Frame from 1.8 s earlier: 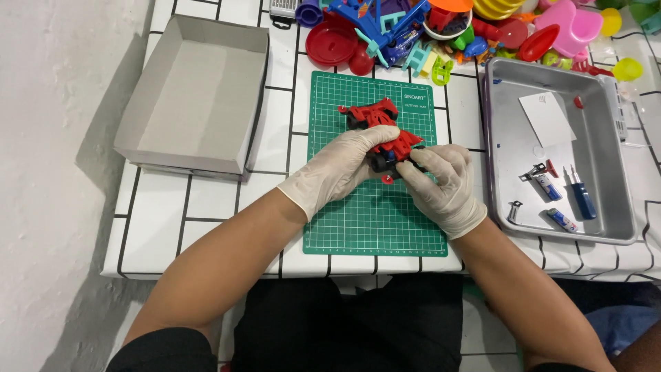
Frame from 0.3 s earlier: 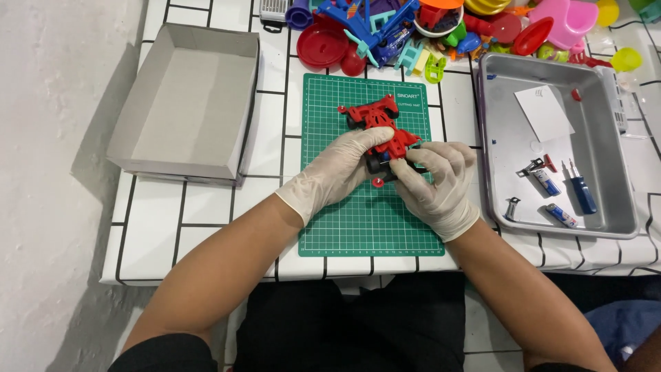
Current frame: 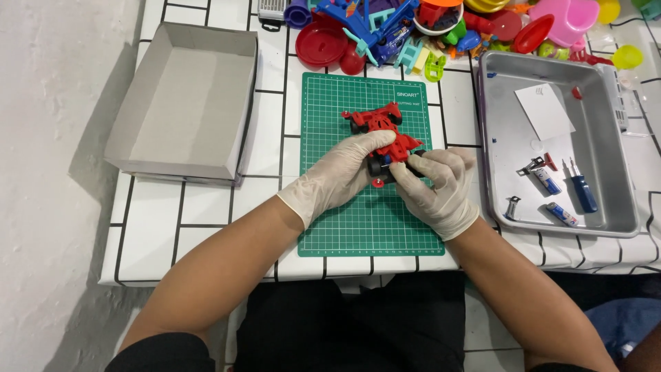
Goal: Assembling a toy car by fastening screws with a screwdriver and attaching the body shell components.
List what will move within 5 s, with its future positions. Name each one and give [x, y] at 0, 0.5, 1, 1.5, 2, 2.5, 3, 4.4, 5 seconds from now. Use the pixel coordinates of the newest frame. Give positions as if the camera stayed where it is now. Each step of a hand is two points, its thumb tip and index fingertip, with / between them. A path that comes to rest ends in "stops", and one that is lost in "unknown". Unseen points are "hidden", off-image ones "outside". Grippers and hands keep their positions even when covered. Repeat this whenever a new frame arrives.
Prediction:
red toy car: [384, 142] [386, 142] [380, 127] [374, 121] [372, 127] [372, 128] [373, 129] [384, 131] [391, 138]
left hand: [398, 133]/[398, 133] [400, 134]/[399, 135] [389, 122]/[387, 117] [387, 124]/[383, 111] [387, 117]/[386, 117] [387, 117]/[386, 118] [389, 118]/[387, 119] [396, 145]/[394, 119] [394, 156]/[407, 125]
right hand: [395, 165]/[394, 167] [395, 165]/[393, 166] [406, 183]/[416, 154] [400, 170]/[406, 145] [389, 154]/[393, 142] [391, 151]/[392, 145] [397, 152]/[383, 150] [438, 156]/[431, 139] [432, 169]/[427, 151]

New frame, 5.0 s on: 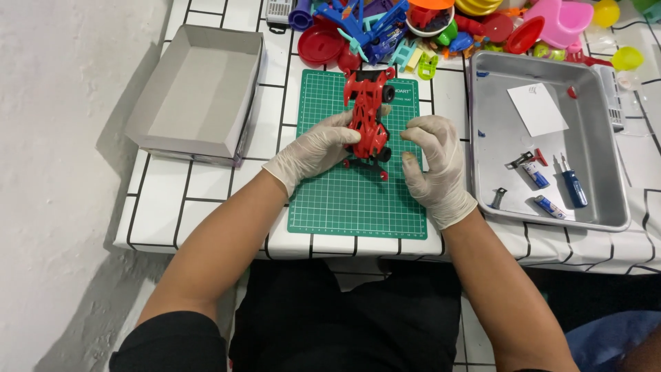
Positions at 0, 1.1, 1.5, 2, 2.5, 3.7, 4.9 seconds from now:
red toy car: [368, 120] [385, 131] [389, 128] [387, 125] [388, 127] [391, 120] [385, 124]
left hand: [370, 136]/[384, 109] [387, 155]/[394, 123] [398, 149]/[390, 114] [403, 149]/[385, 115] [385, 130]/[388, 114] [396, 137]/[387, 106] [391, 130]/[386, 119]
right hand: [405, 149]/[401, 132] [402, 128]/[399, 125] [402, 123]/[399, 121] [392, 117]/[385, 113] [401, 123]/[395, 125] [393, 127]/[390, 116] [381, 134]/[381, 123]

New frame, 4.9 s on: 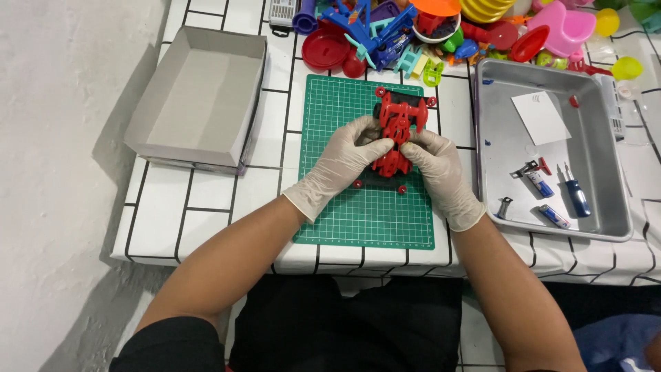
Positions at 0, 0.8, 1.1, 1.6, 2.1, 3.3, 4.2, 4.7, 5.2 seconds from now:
red toy car: [397, 135] [366, 141] [336, 135] [234, 81] [209, 90] [215, 71] stops
sticker sheet with white back: [540, 118] [540, 118] [540, 118] [540, 118] [540, 118] [540, 118] [545, 111] [545, 109] [556, 104]
left hand: [404, 142]/[397, 130] [367, 138]/[352, 131] [336, 142]/[320, 121] [229, 78]/[224, 71] [198, 93]/[205, 85] [500, 131]/[509, 105] [526, 128]/[529, 74] [520, 105]/[528, 87] [556, 88]/[537, 90]
right hand: [394, 146]/[392, 135] [372, 179]/[377, 145] [344, 176]/[351, 143] [248, 117]/[247, 86] [220, 114]/[216, 93] [540, 129]/[582, 103] [532, 127]/[571, 98] [531, 133]/[575, 99] [553, 110]/[579, 83]

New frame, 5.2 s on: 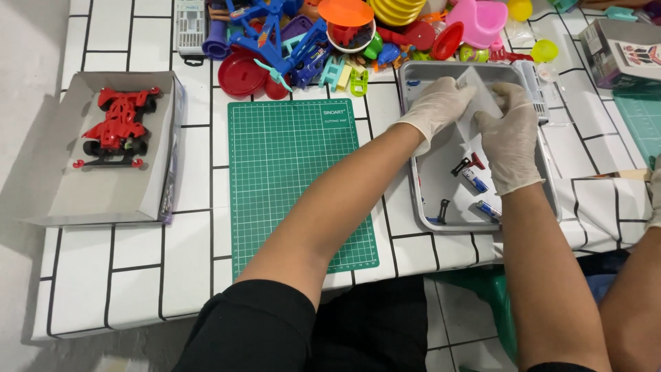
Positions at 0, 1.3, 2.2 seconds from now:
sticker sheet with white back: [476, 103] [85, 155] [120, 167]
left hand: [470, 91]/[457, 91] [56, 144]/[68, 127] [50, 172]/[63, 161]
right hand: [473, 110]/[492, 82] [134, 159]/[135, 140] [140, 159]/[153, 160]

